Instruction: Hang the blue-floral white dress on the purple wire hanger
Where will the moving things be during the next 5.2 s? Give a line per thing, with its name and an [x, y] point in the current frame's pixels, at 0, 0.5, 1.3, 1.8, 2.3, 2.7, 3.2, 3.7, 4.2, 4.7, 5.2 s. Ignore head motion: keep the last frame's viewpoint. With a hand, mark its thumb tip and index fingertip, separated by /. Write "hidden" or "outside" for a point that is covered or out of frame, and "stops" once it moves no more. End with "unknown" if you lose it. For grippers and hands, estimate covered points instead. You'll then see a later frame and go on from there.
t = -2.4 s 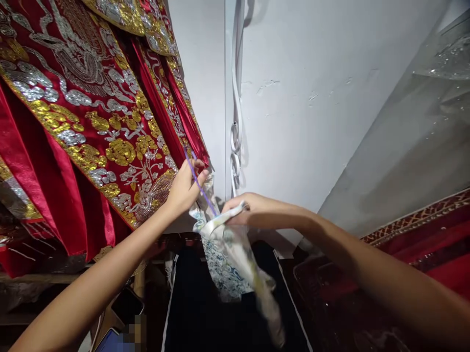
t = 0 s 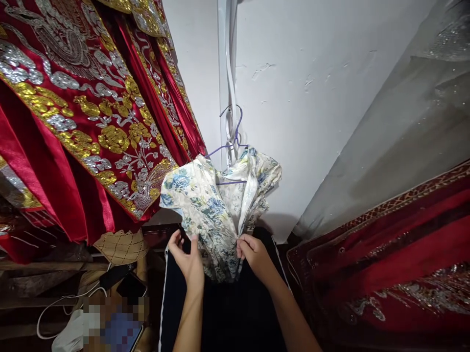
blue-floral white dress: [219, 210] [233, 198] [231, 204] [244, 212] [229, 206] [238, 243] [242, 250] [221, 230] [229, 226] [244, 211] [270, 214]
purple wire hanger: [231, 159] [231, 159] [231, 159] [231, 159] [231, 159] [231, 159] [231, 159] [231, 159] [250, 166] [237, 155] [255, 143]
left hand: [198, 235]/[185, 230] [229, 245]/[230, 244] [238, 246]/[237, 250] [248, 168]/[248, 169] unknown
right hand: [237, 240]/[240, 255] [229, 244]/[226, 255] [247, 165]/[244, 174] [251, 178]/[248, 188] [249, 232]/[248, 243] [248, 235]/[246, 249] [239, 227]/[233, 226] [246, 189]/[238, 184] [270, 198]/[261, 195] [296, 171]/[295, 180] [276, 176]/[269, 178]

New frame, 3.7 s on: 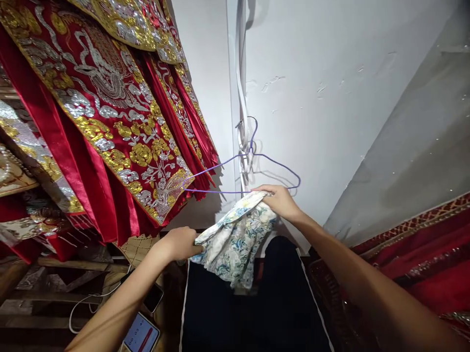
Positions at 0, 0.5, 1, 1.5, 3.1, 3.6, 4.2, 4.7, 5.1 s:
blue-floral white dress: [235, 238] [244, 233] [258, 219] [285, 223] [235, 216] [239, 215] [233, 215] [232, 215] [231, 218]
purple wire hanger: [246, 171] [267, 173] [250, 164] [269, 152] [233, 153] [241, 169] stops
left hand: [203, 247]/[196, 249] [220, 193]/[222, 193] [210, 169]/[214, 165] [214, 163]/[213, 157] unknown
right hand: [260, 197]/[252, 192] [285, 206]/[275, 203] [312, 179]/[311, 187] [289, 185]/[283, 186] [276, 159]/[279, 144] [264, 210]/[246, 192] [249, 240]/[248, 247] [249, 250]/[250, 260] [263, 251]/[265, 262]

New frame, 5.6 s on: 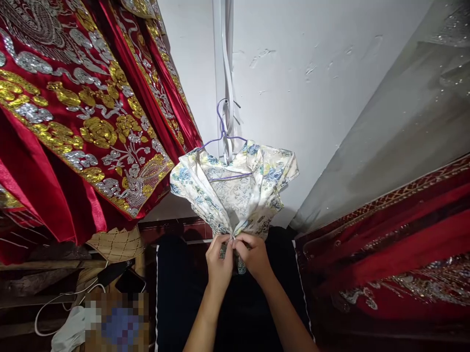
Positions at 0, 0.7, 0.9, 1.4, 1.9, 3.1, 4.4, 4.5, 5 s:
blue-floral white dress: [234, 194] [223, 197] [223, 198] [227, 200] [227, 205] [217, 195] [232, 265] [237, 257] [224, 222]
left hand: [231, 244]/[233, 241] [230, 245]/[234, 243] [228, 245]/[232, 244] [230, 247]/[232, 252] [218, 200]/[218, 189] [156, 150]/[160, 155] [215, 215]/[235, 224] [222, 222]/[231, 240] [191, 220]/[187, 225]
right hand: [236, 243]/[236, 251] [232, 240]/[232, 236] [234, 240]/[232, 241] [236, 171]/[240, 174] [233, 157]/[235, 160] [224, 211]/[229, 216] [228, 264]/[225, 259] [235, 256]/[236, 253] [253, 178]/[248, 179]

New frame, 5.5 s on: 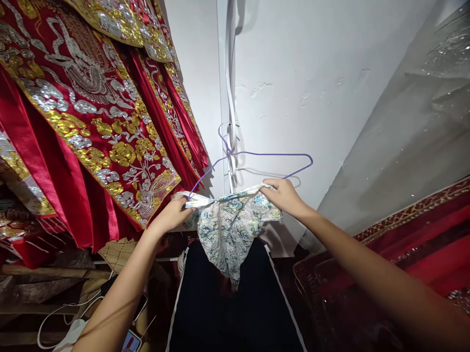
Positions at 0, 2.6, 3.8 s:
blue-floral white dress: [231, 227] [233, 211] [230, 211]
purple wire hanger: [241, 170] [226, 161] [260, 164]
left hand: [194, 209]/[188, 212] [194, 171]/[192, 172] [194, 205]/[205, 203]
right hand: [264, 189]/[271, 196] [302, 174]/[286, 171] [265, 193]/[286, 167]

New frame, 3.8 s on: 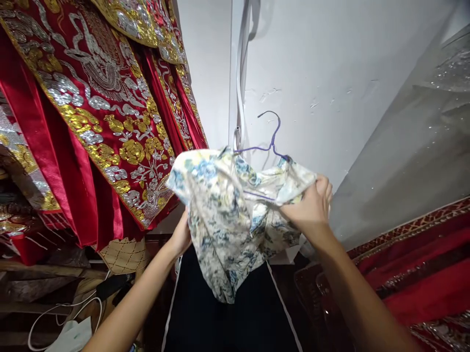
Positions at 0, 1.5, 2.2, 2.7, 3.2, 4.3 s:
blue-floral white dress: [235, 215] [230, 221] [243, 215] [246, 221] [231, 216] [251, 270]
purple wire hanger: [268, 168] [247, 178] stops
left hand: [199, 207]/[209, 206] [231, 263]/[224, 250] [250, 264]/[249, 273] [240, 213]/[241, 200] [173, 177]/[178, 178] [238, 226]/[246, 233]
right hand: [271, 198]/[294, 172] [246, 256]/[255, 272] [258, 219]/[257, 227] [260, 190]/[256, 196] [247, 224]/[257, 233] [241, 239]/[233, 243]

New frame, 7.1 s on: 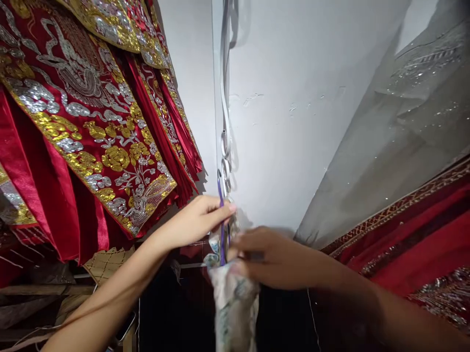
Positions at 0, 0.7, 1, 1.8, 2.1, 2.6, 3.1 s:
blue-floral white dress: [235, 293] [176, 279] [213, 218] [208, 219] [213, 221] [231, 212] [223, 217]
purple wire hanger: [222, 225] [206, 208] [218, 155] [221, 175] stops
left hand: [239, 207]/[226, 226] [194, 171]/[207, 188] [167, 192]/[191, 196] [212, 253]/[208, 240] [206, 247]/[195, 239] [227, 257]/[225, 253] [231, 257]/[231, 260]
right hand: [234, 252]/[237, 258] [227, 225]/[215, 192] [233, 174]/[231, 147] [226, 237]/[225, 250] [228, 243]/[229, 256] [224, 253]/[226, 266] [230, 179]/[226, 184]

